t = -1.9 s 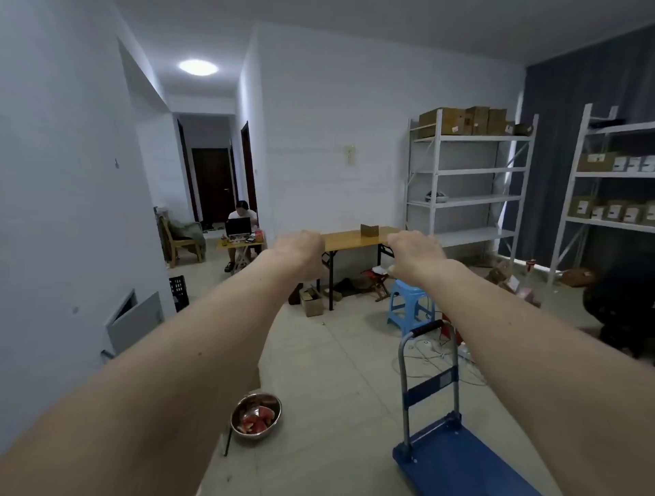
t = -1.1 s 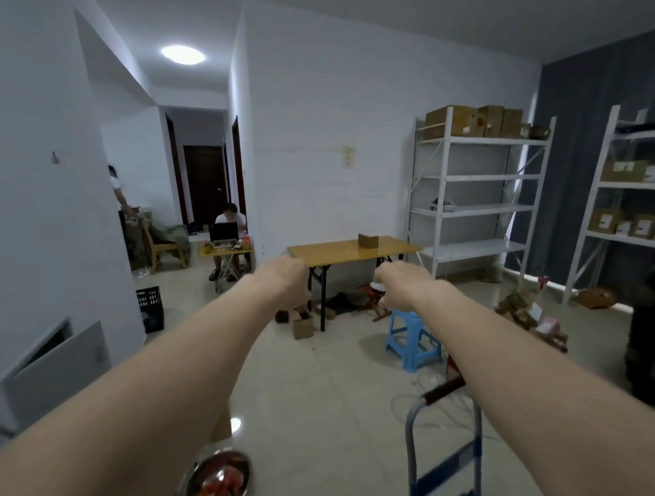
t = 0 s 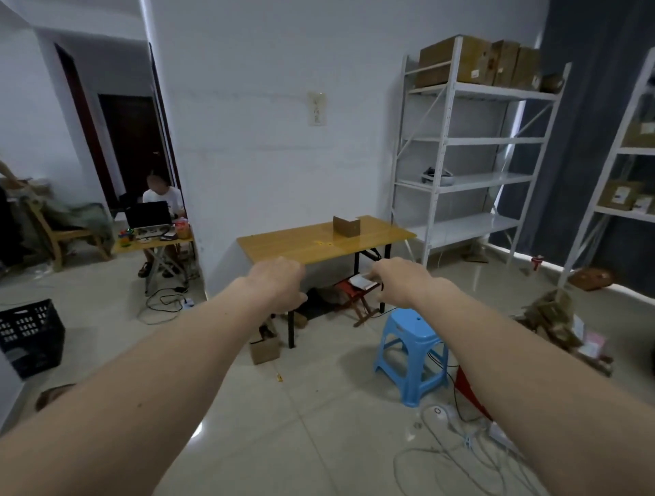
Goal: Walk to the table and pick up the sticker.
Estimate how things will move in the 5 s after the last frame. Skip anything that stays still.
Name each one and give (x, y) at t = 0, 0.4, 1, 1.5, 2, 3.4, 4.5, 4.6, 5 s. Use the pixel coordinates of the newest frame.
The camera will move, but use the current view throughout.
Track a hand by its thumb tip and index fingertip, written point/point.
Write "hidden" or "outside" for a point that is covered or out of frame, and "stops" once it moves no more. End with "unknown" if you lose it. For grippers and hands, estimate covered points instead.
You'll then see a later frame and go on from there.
yellow and red fragile sticker: hidden hidden hidden hidden hidden (336, 231) (339, 238) (342, 238) (353, 239)
left hand: (306, 291)/(298, 279) (341, 234)/(336, 224) (333, 216)/(330, 210) (343, 208)/(340, 206) (353, 200)/(351, 198) (348, 230)/(344, 230) (345, 247)/(341, 246) (345, 247)/(340, 246) (351, 247)/(347, 245)
right hand: (381, 293)/(376, 281) (382, 238)/(380, 229) (362, 213)/(359, 207) (358, 207)/(357, 201) (364, 201)/(362, 196) (349, 229)/(344, 228) (339, 247)/(334, 243) (342, 246)/(337, 243) (355, 247)/(349, 244)

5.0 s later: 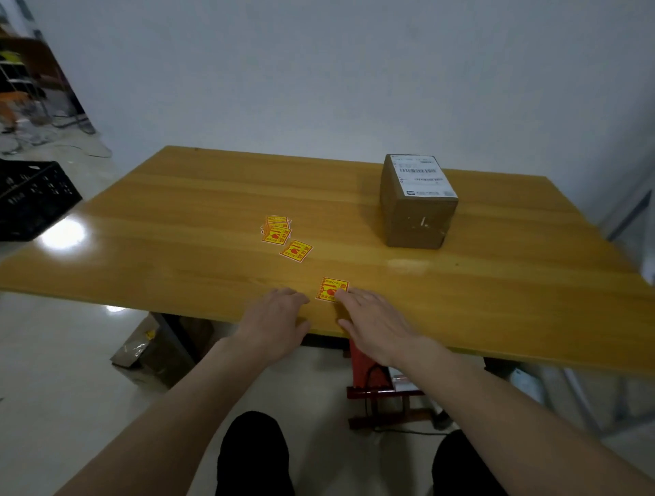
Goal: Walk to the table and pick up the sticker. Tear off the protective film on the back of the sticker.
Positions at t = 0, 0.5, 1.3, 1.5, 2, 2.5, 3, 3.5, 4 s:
yellow and red fragile sticker: (334, 289) (353, 327) (366, 306) (370, 299) (365, 291) (359, 298) (366, 292) (367, 286) (374, 280)
left hand: (312, 316)/(311, 291) (333, 343)/(335, 300) (357, 288)/(360, 289) (358, 298)/(363, 294) (353, 295)/(356, 290) (353, 295)/(356, 291) (359, 293)/(364, 286) (357, 286)/(359, 282) (368, 301)/(368, 279)
right hand: (338, 316)/(335, 286) (371, 359)/(360, 340) (374, 279)/(376, 301) (367, 281)/(369, 300) (367, 292)/(361, 294) (360, 291)/(362, 297) (368, 290)/(363, 293) (368, 288)/(364, 293) (375, 278)/(372, 286)

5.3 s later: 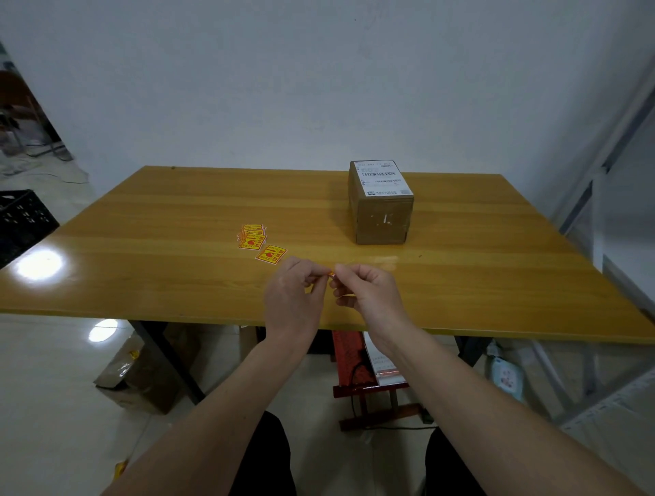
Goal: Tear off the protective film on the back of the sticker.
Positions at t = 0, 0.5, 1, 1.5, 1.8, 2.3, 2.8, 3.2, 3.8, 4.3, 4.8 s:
yellow and red fragile sticker: (332, 277) (333, 276) (329, 275) (329, 275) (330, 276) (332, 276) (332, 278) (333, 280) (343, 273) stops
left hand: (326, 277)/(328, 276) (332, 276)/(335, 277) (325, 276)/(328, 276) (325, 279)/(326, 279) (326, 280)/(329, 281) (327, 280)/(328, 279) (326, 282)/(327, 282) (328, 283)/(329, 284) (341, 283)/(341, 280) (335, 277)/(342, 283) (330, 274)/(337, 279)
right hand: (335, 267)/(329, 279) (334, 268)/(332, 277) (329, 269)/(328, 279) (329, 272)/(328, 279) (329, 275)/(328, 282) (333, 277)/(335, 283) (330, 274)/(332, 282) (330, 279)/(333, 285) (336, 277)/(343, 291) (337, 282)/(341, 292) (338, 285)/(341, 293)

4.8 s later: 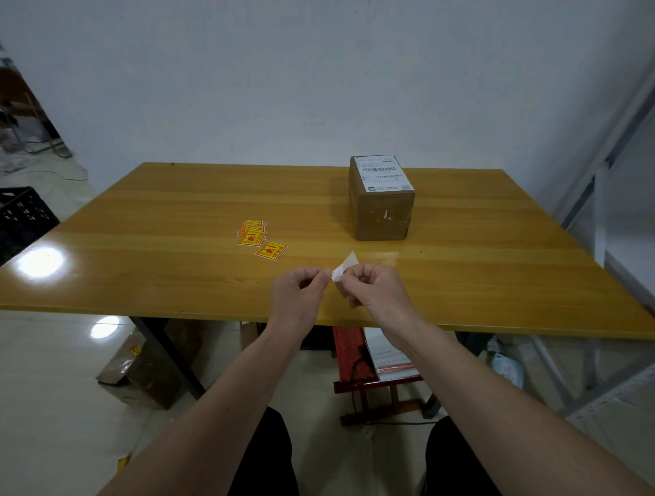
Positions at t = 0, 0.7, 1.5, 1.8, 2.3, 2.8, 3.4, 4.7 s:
yellow and red fragile sticker: (343, 267) (331, 270) (306, 267) (300, 269) (316, 270) (330, 265) (337, 268) (347, 279)
white sticker backing film: (346, 268) (341, 274) (333, 270) (337, 272) (355, 286) (349, 293) stops
left hand: (330, 270)/(337, 275) (311, 263)/(316, 269) (289, 267)/(289, 271) (277, 272)/(277, 275) (292, 270)/(293, 271) (305, 263)/(306, 265) (316, 268)/(317, 275) (342, 271)/(341, 268)
right hand: (339, 281)/(341, 289) (345, 284)/(342, 286) (348, 284)/(350, 289) (355, 282)/(359, 287) (360, 281)/(362, 282) (353, 276)/(348, 273) (357, 287)/(354, 266) (356, 276)/(354, 274)

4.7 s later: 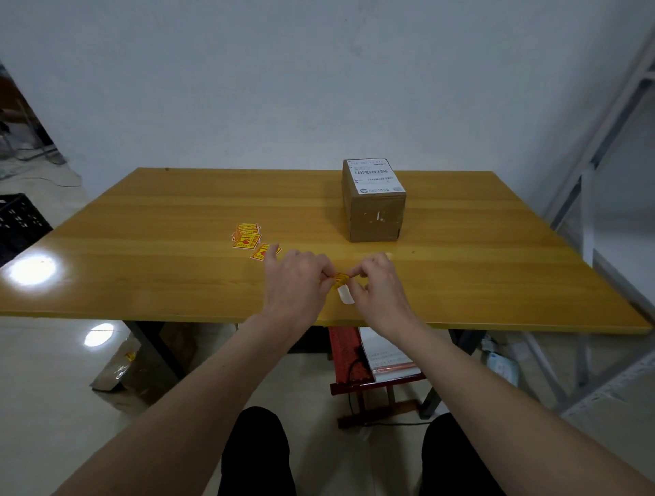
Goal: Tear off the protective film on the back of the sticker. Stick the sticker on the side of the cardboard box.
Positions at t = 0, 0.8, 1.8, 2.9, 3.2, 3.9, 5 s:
yellow and red fragile sticker: (340, 279) (328, 251) (384, 224) (378, 211) stops
left hand: (335, 271)/(334, 268) (328, 265)/(322, 260) (359, 222)/(352, 182) (367, 206)/(368, 186) stops
right hand: (349, 275)/(347, 274) (345, 249)/(343, 255) (394, 223)/(395, 223) (388, 209)/(388, 207) (387, 209)/(388, 207) (387, 209)/(386, 209) (380, 204)/(389, 185)

